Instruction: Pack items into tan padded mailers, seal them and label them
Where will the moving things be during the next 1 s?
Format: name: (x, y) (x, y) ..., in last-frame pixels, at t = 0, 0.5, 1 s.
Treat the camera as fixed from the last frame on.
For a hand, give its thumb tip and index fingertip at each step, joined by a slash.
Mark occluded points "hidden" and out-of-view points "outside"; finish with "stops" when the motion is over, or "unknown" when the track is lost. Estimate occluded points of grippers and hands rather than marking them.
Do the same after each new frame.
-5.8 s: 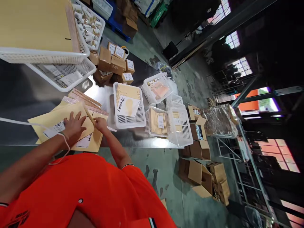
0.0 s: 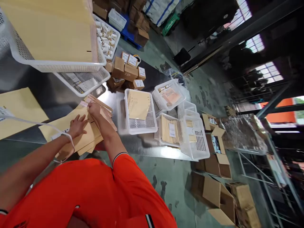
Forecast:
pale adhesive backing strip: hidden (135, 109) (110, 140)
left hand: (84, 130)/(87, 120) (86, 129)/(87, 120) (91, 129)/(92, 120)

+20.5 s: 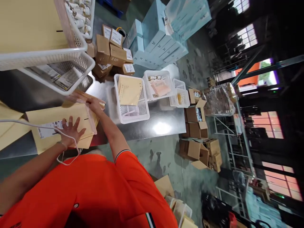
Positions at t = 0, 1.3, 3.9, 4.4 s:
white perforated plastic basket: (132, 100) (132, 100) hidden (127, 117)
stack of small tan envelopes: (130, 91) (130, 91) hidden (127, 107)
right hand: (89, 104)/(86, 104) (97, 124)/(95, 123) unknown

